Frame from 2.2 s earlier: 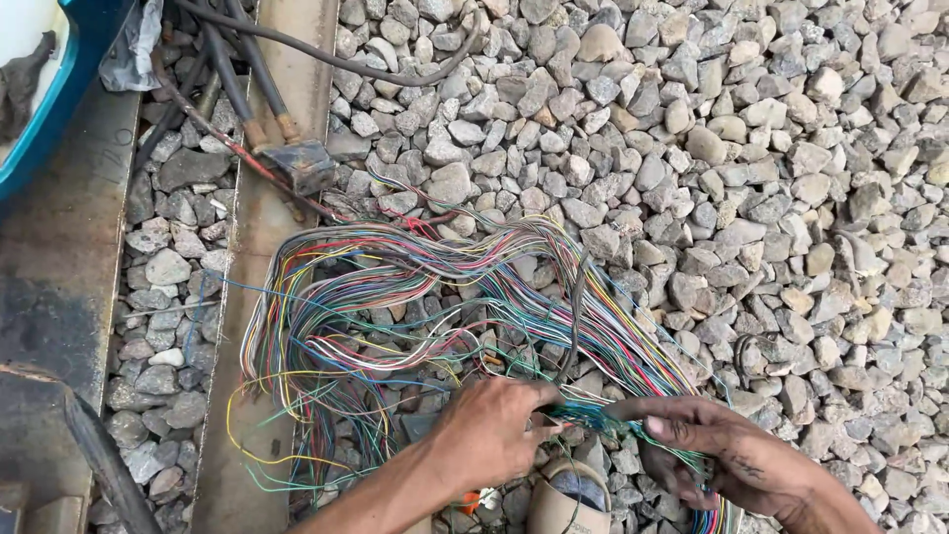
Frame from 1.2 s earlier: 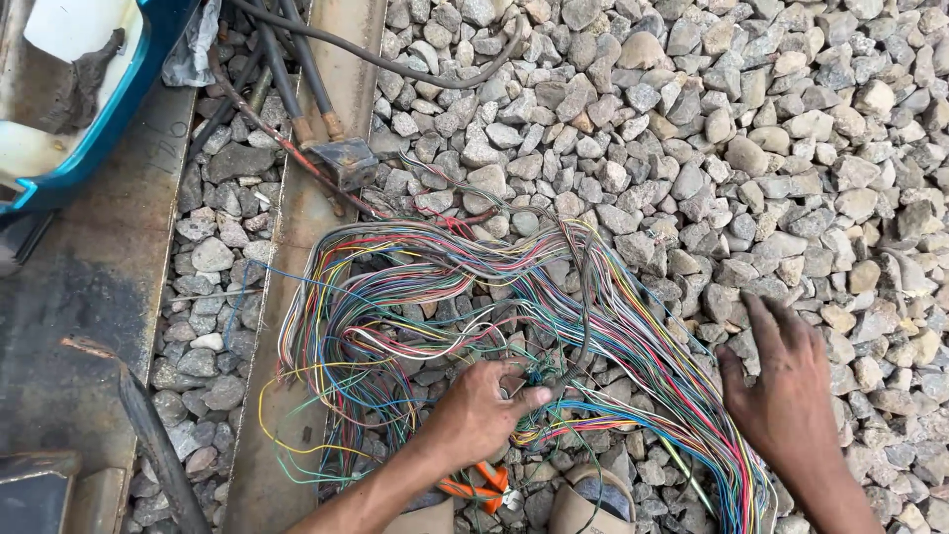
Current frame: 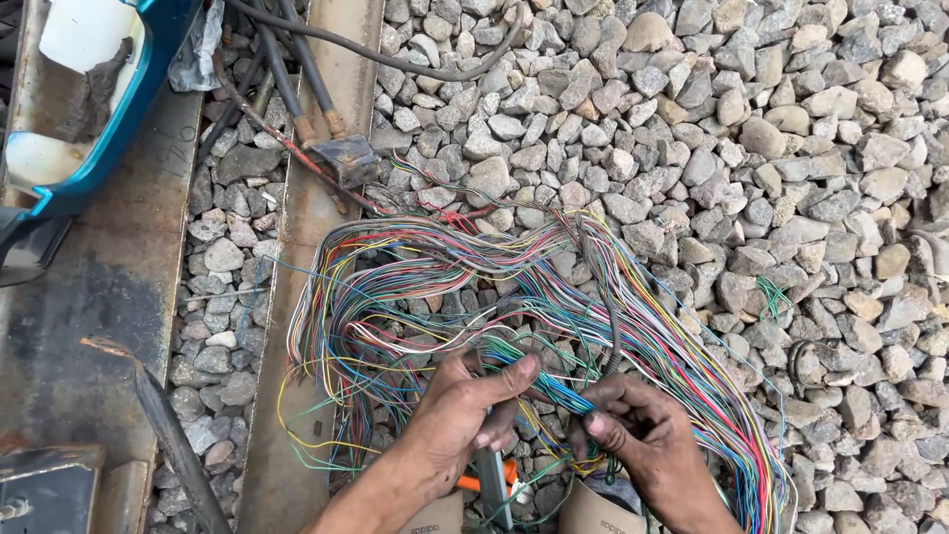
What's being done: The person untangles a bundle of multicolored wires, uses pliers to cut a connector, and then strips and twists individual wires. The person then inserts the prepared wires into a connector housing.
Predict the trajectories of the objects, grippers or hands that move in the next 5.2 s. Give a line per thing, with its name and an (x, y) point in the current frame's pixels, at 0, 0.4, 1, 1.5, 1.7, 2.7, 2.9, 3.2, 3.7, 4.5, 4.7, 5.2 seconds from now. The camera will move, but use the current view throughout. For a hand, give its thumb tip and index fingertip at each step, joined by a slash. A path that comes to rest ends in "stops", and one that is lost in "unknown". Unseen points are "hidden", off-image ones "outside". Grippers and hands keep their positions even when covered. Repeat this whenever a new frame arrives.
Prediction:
multicolored wire harness: (556, 297) (556, 298) (561, 297) (558, 300) (554, 301) (556, 301) (561, 300) (576, 304) (557, 304) (558, 305) (559, 306) (549, 306)
gray utility knife: (491, 472) (479, 450) (421, 405) hidden hidden (416, 353) (389, 354) (421, 384) (481, 442) (454, 438) (447, 436) (429, 433)
left hand: (532, 362)/(524, 374) (558, 373)/(555, 337) (560, 418)/(565, 399) (550, 385)/(550, 372) (542, 382)/(544, 367) (549, 389)/(547, 365) (521, 365)/(519, 340) (540, 383)/(565, 329) (640, 478)/(644, 426) (542, 446)/(510, 335) (499, 456)/(520, 355) (591, 441)/(578, 409)
right hand: (593, 419)/(585, 406) (598, 396)/(587, 377) (613, 384)/(600, 364) (612, 401)/(603, 363) (595, 399)/(590, 353) (727, 455)/(687, 407) (758, 448)/(735, 406) (718, 443)/(734, 442) (702, 502)/(690, 433) (700, 465)/(690, 434) (693, 451)/(686, 417) (702, 452)/(700, 441)

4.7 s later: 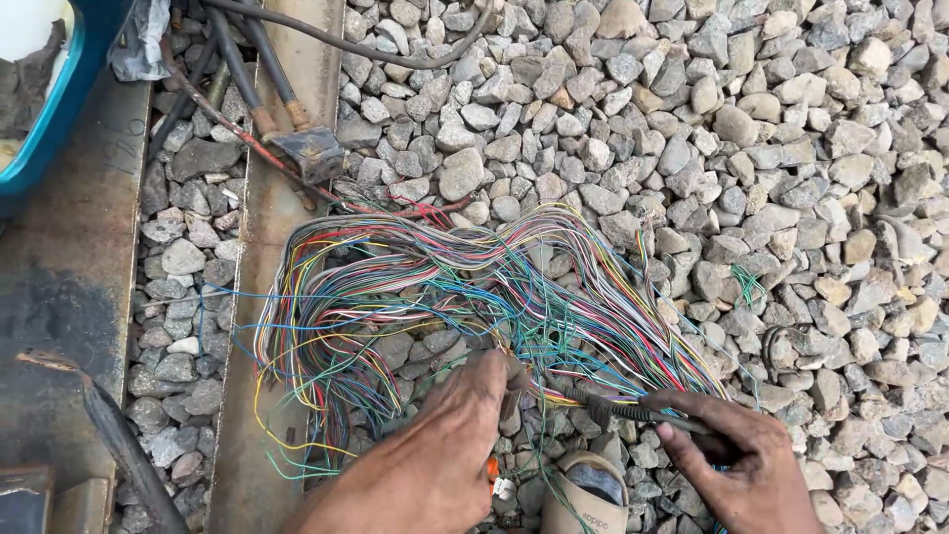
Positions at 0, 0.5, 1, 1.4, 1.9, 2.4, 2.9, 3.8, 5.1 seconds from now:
gray utility knife: (412, 445) (392, 444) (411, 404) (416, 415) (425, 432) (401, 419) (414, 438) (434, 437) (534, 435)
black corrugated sleeve: (623, 411) (630, 424) (653, 448) (655, 442) (657, 454) (676, 461) (673, 475) (638, 437) (614, 406)
left hand: (468, 459)/(487, 352) (561, 441)/(548, 408) (571, 486)/(587, 436) (604, 487)/(602, 445) (598, 492)/(606, 459) (553, 467)/(548, 445) (604, 482)/(609, 441) (595, 473)/(576, 441) (586, 448)/(580, 420)
right hand: (662, 438)/(655, 405) (670, 436)/(667, 425) (695, 452)/(661, 443) (699, 438)/(666, 422) (705, 454)/(674, 441) (720, 463)/(697, 454) (722, 478)/(699, 454) (625, 462)/(637, 426) (631, 421)/(628, 373)

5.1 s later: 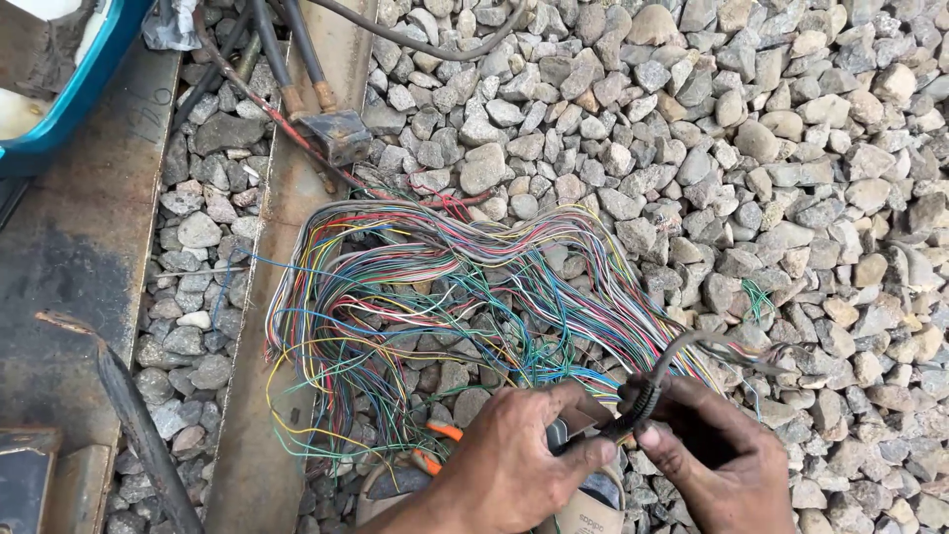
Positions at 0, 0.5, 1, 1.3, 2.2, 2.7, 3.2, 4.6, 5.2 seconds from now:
multicolored wire harness: (541, 289) (541, 290) (545, 285) (553, 289) (547, 283) (553, 288) (578, 305) (563, 299) (536, 309)
gray utility knife: (555, 436) (563, 460) (427, 436) (435, 434) (458, 430) (409, 468) (467, 356) (486, 440) hidden
black corrugated sleeve: (635, 415) (632, 446) (610, 445) (627, 431) (666, 398) (908, 468) hidden hidden hidden
left hand: (609, 452)/(601, 426) (617, 474)/(606, 446) (609, 438)/(599, 408) (632, 432)/(611, 402) (607, 506)/(625, 470) (470, 330)/(469, 327) (544, 342)/(534, 346) (550, 412)/(546, 410) (596, 396)/(574, 379)
right hand: (649, 432)/(648, 385) (663, 442)/(639, 423) (640, 461)/(623, 436) (588, 469)/(585, 431) (697, 372)/(681, 366) (903, 434)/(881, 424) (827, 398)/(870, 362) (747, 443)/(760, 414) (596, 435)/(587, 415)

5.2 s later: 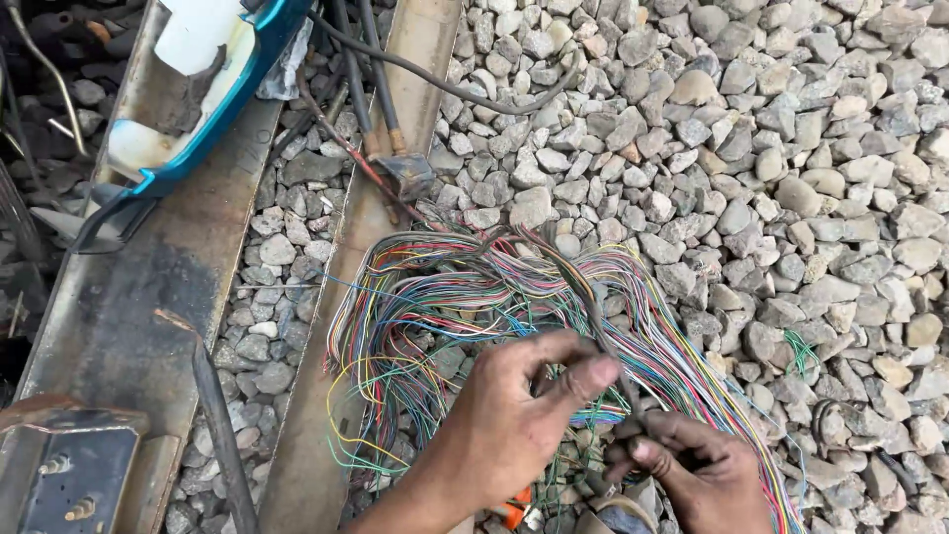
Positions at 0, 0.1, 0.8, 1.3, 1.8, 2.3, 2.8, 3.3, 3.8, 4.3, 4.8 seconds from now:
multicolored wire harness: (571, 319) (570, 308) (596, 309) (593, 301) (579, 298) stops
left hand: (626, 381)/(606, 374) (631, 392)/(612, 387) (680, 467)/(664, 435) (670, 379)/(638, 362) (669, 387)/(643, 390) (669, 412)/(617, 337) (675, 427)/(658, 443) (687, 509)/(654, 480) (708, 513)/(652, 522) (693, 491)/(656, 438) (671, 492)/(655, 459)
right hand: (626, 449)/(617, 431) (614, 478)/(622, 465) (860, 360)/(840, 362) (851, 344)/(822, 338) (691, 406)/(693, 371) (726, 398)/(736, 392) (763, 417)/(740, 398) (797, 470)/(775, 421) (755, 513)/(749, 457) (716, 505)/(724, 473) (765, 489)/(761, 430)

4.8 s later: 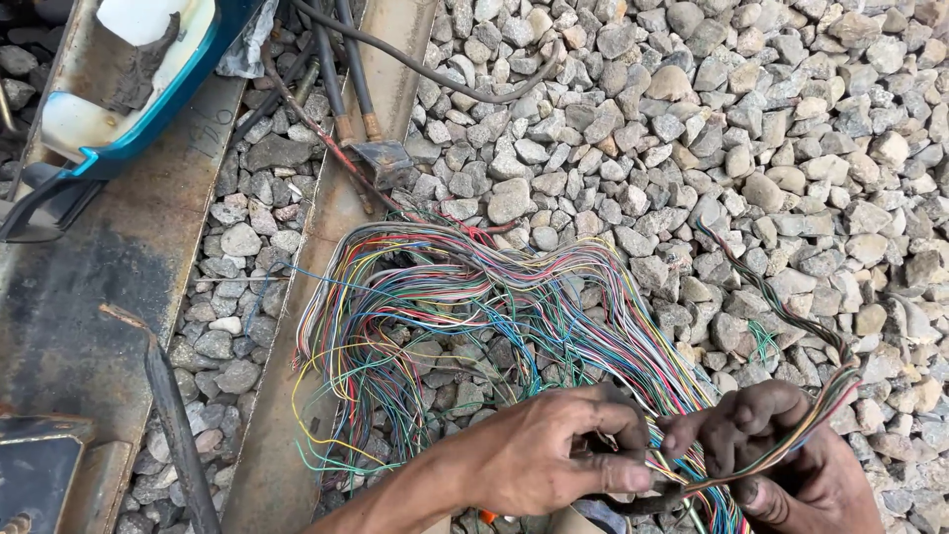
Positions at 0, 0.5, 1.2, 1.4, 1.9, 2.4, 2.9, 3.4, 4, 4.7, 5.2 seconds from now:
multicolored wire harness: (556, 307) (557, 309) (558, 309) (551, 308) (553, 316) (551, 324) (540, 341) (535, 333) (547, 333) (535, 338) (543, 336)
gray utility knife: (455, 420) (439, 412) (423, 456) (419, 466) (432, 461) (433, 457) (436, 498) hidden hidden (468, 424) (445, 469)
left hand: (647, 497)/(629, 465) (598, 417)/(579, 410) (586, 518)/(600, 504) (589, 467)/(580, 401) (569, 489)/(591, 459) (556, 468)/(569, 444) (493, 427)/(486, 373) (352, 486)/(384, 462) (517, 507)/(521, 474) outside/(628, 505) outside
right hand: (733, 491)/(728, 434) (725, 437)/(771, 428) (685, 404)/(739, 313) (705, 394)/(743, 326) (705, 473)/(712, 422) outside outside outside outside outside outside

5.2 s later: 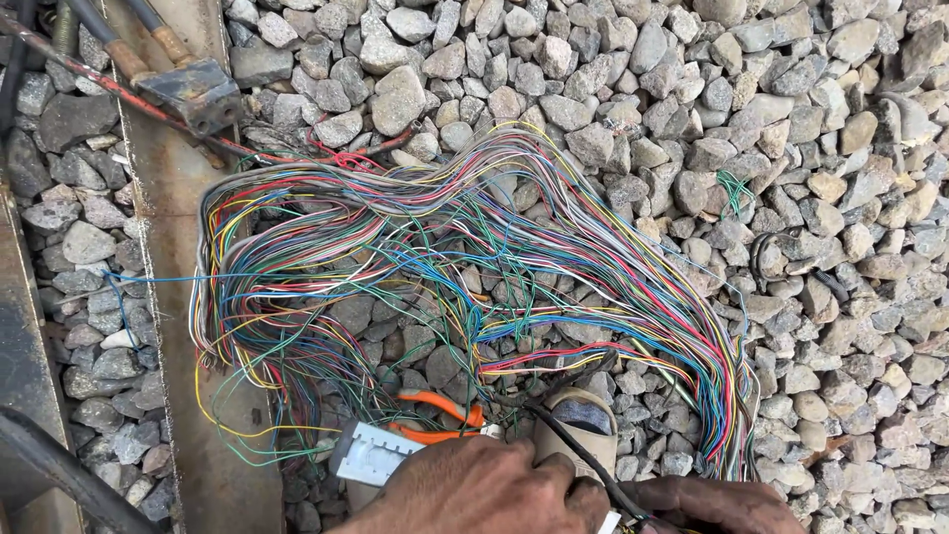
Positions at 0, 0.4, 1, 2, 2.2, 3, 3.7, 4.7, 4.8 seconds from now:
gray utility knife: (385, 458) (395, 462) (392, 462) (384, 485) (390, 494) (385, 503) (349, 505) (386, 493) (386, 493)
left hand: (567, 525)/(559, 496) (586, 521)/(570, 504) (569, 525)/(563, 500) (583, 519)/(545, 483) (583, 510)/(547, 481) (573, 503)/(543, 472) (533, 476)/(512, 442) (563, 495)/(538, 468) (558, 496)/(535, 470)
right hand: (654, 529)/(631, 489) (662, 530)/(634, 490) outside/(641, 494) (652, 518)/(628, 480) (633, 511)/(623, 477) (637, 503)/(633, 476) (654, 494)/(655, 476) (630, 471)/(621, 452) (630, 472)/(620, 453)

